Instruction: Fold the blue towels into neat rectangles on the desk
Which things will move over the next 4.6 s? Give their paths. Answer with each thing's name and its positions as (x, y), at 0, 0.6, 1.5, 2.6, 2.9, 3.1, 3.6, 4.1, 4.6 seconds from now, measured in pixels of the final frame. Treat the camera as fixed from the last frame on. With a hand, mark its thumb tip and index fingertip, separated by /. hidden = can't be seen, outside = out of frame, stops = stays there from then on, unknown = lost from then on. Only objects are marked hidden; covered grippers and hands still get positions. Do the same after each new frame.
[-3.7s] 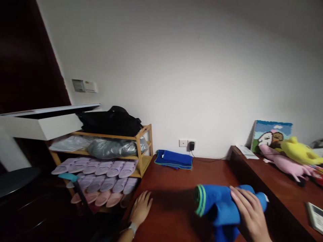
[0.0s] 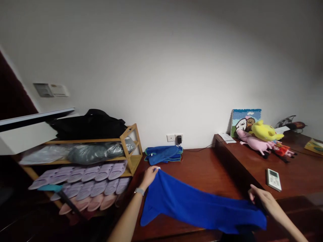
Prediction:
plain royal blue towel: (202, 208) (195, 204) (182, 179) (181, 201) (185, 201) (185, 201) (185, 198) (189, 197) (185, 197)
left hand: (158, 168)/(159, 168) (112, 174)/(112, 169) (125, 197)/(126, 195) (124, 234)/(129, 227) (139, 211)/(142, 200) (139, 216)/(141, 203) (149, 187)/(148, 180) stops
right hand: (249, 186)/(252, 200) (273, 205)/(269, 199) (240, 190)/(236, 186) (230, 206)/(229, 200) (221, 200)/(220, 191) (222, 202)/(222, 192) (198, 188)/(197, 180) (163, 187)/(163, 179) (215, 178)/(217, 172)

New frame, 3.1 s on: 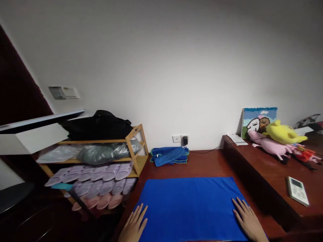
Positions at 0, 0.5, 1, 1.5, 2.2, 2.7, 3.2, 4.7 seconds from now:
left hand: (145, 219)/(147, 206) (155, 189)/(154, 181) (155, 190)/(153, 181) (154, 189)/(152, 181) (151, 189)/(149, 181) stops
right hand: (233, 211)/(232, 199) (205, 193)/(205, 184) (168, 190)/(169, 181) (225, 183)/(226, 176) (227, 184)/(228, 177) (166, 189)/(167, 180) (227, 184)/(229, 176) (204, 183)/(207, 176)

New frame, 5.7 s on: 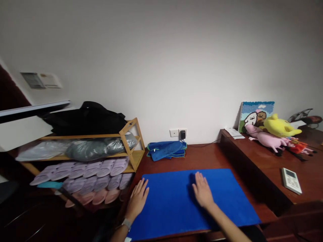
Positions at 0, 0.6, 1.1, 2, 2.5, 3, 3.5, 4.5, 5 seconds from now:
plain royal blue towel: (189, 200) (188, 197) (187, 197) (195, 192) (191, 195) (190, 197) (191, 197) (193, 195) (185, 190)
left hand: (148, 189)/(148, 180) (155, 200)/(156, 189) (155, 199)/(155, 188) (152, 182)/(151, 174) (152, 181)/(150, 173) (153, 181)/(150, 173) (153, 181)/(150, 173) (156, 179)/(155, 173) (247, 218)/(248, 215)
right hand: (193, 183)/(196, 174) (188, 200)/(191, 189) (236, 193)/(238, 185) (180, 180)/(181, 172) (227, 172)/(228, 167) (210, 170)/(213, 164) (195, 177)/(197, 170) (230, 171)/(227, 168) (228, 172)/(225, 167)

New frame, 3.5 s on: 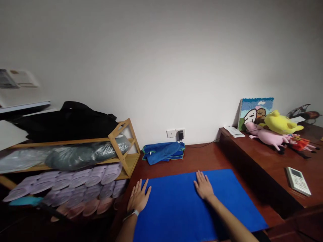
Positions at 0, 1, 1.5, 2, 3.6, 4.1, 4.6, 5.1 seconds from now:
plain royal blue towel: (192, 204) (194, 201) (185, 196) (185, 197) (161, 214) (159, 214) (158, 229) (177, 233)
left hand: (150, 188)/(146, 179) (152, 186)/(152, 180) (253, 223)/(254, 220) (249, 214)/(256, 217) unknown
right hand: (195, 181)/(197, 173) (232, 172)/(228, 169) (230, 174)/(226, 168) (229, 170)/(227, 169) (141, 186)/(137, 185) (139, 183)/(137, 184) (157, 181)/(153, 178) (218, 171)/(212, 166)

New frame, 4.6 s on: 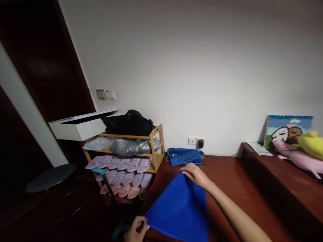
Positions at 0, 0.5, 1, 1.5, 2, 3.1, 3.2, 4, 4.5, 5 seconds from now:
plain royal blue towel: (183, 208) (201, 205) (215, 214) (219, 209) (231, 224) (202, 201) (203, 205) (202, 205) (201, 202) (200, 201)
right hand: (183, 173)/(180, 171) (235, 170)/(230, 167) (256, 181)/(246, 174) (266, 189)/(255, 181) (286, 201)/(272, 198) (206, 203)/(204, 195) (213, 212)/(212, 201) (227, 226)/(227, 212) (224, 205)/(224, 195) (217, 186)/(220, 179)

